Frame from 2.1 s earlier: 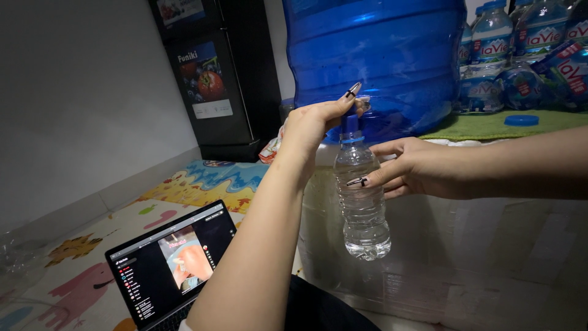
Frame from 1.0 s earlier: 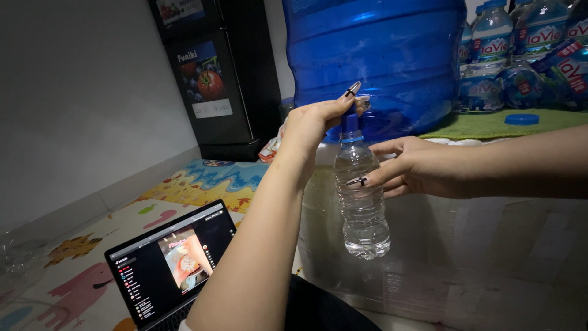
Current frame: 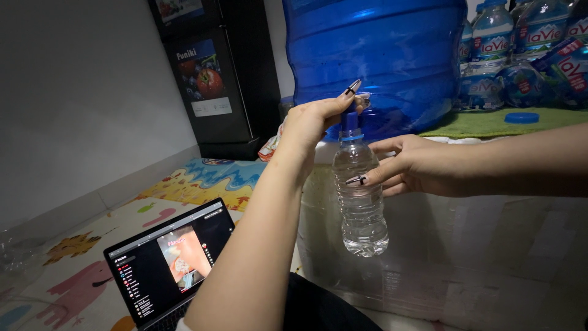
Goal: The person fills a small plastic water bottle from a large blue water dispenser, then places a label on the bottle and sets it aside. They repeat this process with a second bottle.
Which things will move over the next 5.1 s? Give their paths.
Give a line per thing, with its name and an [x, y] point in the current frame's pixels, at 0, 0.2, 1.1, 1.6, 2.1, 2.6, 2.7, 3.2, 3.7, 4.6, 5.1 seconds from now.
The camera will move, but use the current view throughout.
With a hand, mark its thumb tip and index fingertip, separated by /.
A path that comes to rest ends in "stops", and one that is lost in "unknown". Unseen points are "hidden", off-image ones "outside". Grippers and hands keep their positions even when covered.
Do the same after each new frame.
small clear plastic water bottle: [359, 195] [359, 194] [491, 191] outside outside [520, 174] [517, 175] [531, 173] [560, 172] outside outside
blue bottle cap: [522, 118] [522, 118] [522, 118] [540, 101] [561, 81] [529, 85] [527, 84] [549, 82] [576, 75] outside outside
left hand: [365, 90]/[355, 96] [365, 91]/[354, 98] [374, 48]/[375, 63] [539, 107]/[546, 99] [557, 84]/[542, 70] [547, 86]/[525, 69] [541, 83]/[517, 75] [552, 62]/[557, 62] outside/[556, 83] outside outside
right hand: [354, 184]/[344, 155] [355, 187]/[344, 158] [495, 182]/[469, 140] outside/[574, 126] outside/[583, 125] [514, 159]/[508, 123] [513, 159]/[512, 121] [529, 155]/[523, 121] [567, 151]/[553, 119] outside outside

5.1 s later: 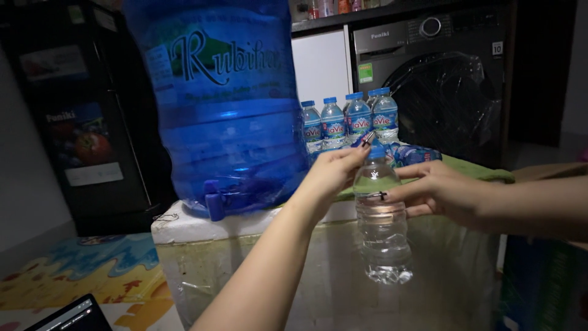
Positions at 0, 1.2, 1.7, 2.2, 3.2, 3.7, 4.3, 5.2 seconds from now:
small clear plastic water bottle: [381, 217] [379, 211] [376, 216] [376, 214] [351, 192] [341, 187] [341, 179] [354, 174]
blue bottle cap: [376, 151] [372, 157] [369, 161] [372, 151] [349, 133] [339, 130] [347, 125] [357, 121]
blue LaVie label sleeve: hidden [349, 157] [347, 153] [347, 153] [326, 161] [323, 160] [323, 137] [311, 148]
left hand: [371, 148]/[368, 163] [340, 149]/[338, 151] [334, 127]/[337, 132] [327, 140]/[332, 129] [341, 146]/[347, 127] [330, 146]/[338, 123] [333, 123]/[327, 106] [305, 161]/[298, 122]
right hand: [384, 199]/[369, 186] [380, 200]/[367, 189] [378, 205]/[365, 193] [376, 197]/[369, 182] [346, 177]/[346, 155] [335, 170]/[343, 154] [333, 154]/[354, 151] [350, 152]/[358, 147]

